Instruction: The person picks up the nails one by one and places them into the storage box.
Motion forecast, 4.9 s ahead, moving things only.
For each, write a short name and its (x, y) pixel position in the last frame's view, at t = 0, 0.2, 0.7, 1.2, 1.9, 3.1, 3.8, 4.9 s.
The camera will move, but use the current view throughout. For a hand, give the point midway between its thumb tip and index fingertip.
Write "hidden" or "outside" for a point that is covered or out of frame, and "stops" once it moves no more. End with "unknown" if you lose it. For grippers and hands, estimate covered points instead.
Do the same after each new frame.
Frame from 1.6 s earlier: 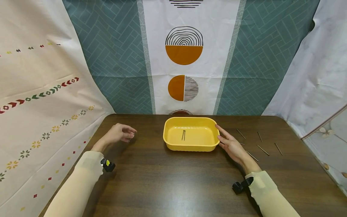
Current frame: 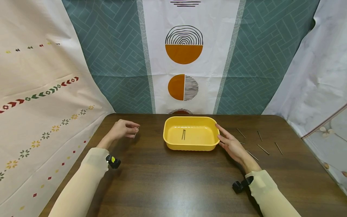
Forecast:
thin metal nail: (137, 131) (138, 131) (141, 130) (147, 127) (155, 126) (168, 124) (175, 126) (181, 132)
left hand: (136, 129) (138, 127) (141, 125) (147, 124) (155, 121) (168, 119) (175, 121) (180, 129)

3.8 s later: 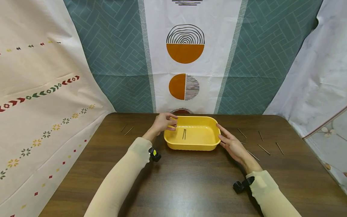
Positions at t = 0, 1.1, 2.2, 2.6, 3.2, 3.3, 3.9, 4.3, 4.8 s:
thin metal nail: (176, 125) (181, 132) stops
left hand: (176, 120) (181, 128) (182, 128) (181, 127) (178, 116) (175, 114) (151, 111) (144, 112) (135, 112)

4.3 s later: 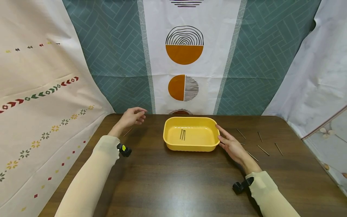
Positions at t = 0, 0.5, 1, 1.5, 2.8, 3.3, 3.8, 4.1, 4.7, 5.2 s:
thin metal nail: (128, 132) (128, 132) (128, 132) (128, 132) (131, 129) (132, 129) (133, 128) (136, 129) (145, 128) (150, 127)
left hand: (143, 113) (134, 113) (132, 116) (131, 121) (130, 128) (131, 130) (132, 128) (135, 128) (144, 126) (149, 125)

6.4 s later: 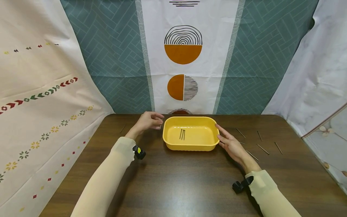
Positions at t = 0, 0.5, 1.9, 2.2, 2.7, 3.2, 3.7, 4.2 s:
thin metal nail: (161, 123) (168, 122) (184, 128) (185, 129) (186, 132) stops
left hand: (161, 120) (168, 120) (185, 126) (186, 128) (187, 130) (186, 130) (186, 128) (184, 117)

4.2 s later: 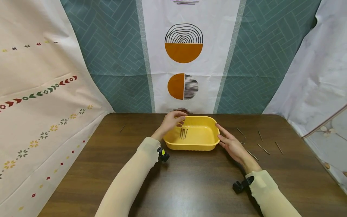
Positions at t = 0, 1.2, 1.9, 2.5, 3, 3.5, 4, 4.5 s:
thin metal nail: (123, 128) (123, 128) (123, 128) hidden hidden hidden (125, 125) (129, 122)
left hand: (184, 116) (137, 112) (125, 115) (119, 121) (120, 123) (123, 125) (123, 124) (127, 122)

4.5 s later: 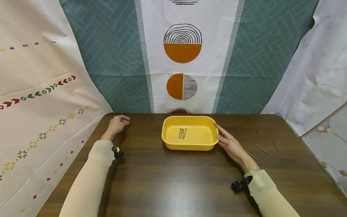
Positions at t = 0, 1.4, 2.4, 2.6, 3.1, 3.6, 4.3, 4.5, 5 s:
thin metal nail: (128, 122) (149, 115) (163, 113) (167, 113) (174, 114) (180, 118) (185, 124) (187, 126) (187, 129)
left hand: (126, 122) (148, 114) (162, 112) (166, 113) (172, 114) (180, 116) (185, 122) (186, 124) (187, 127)

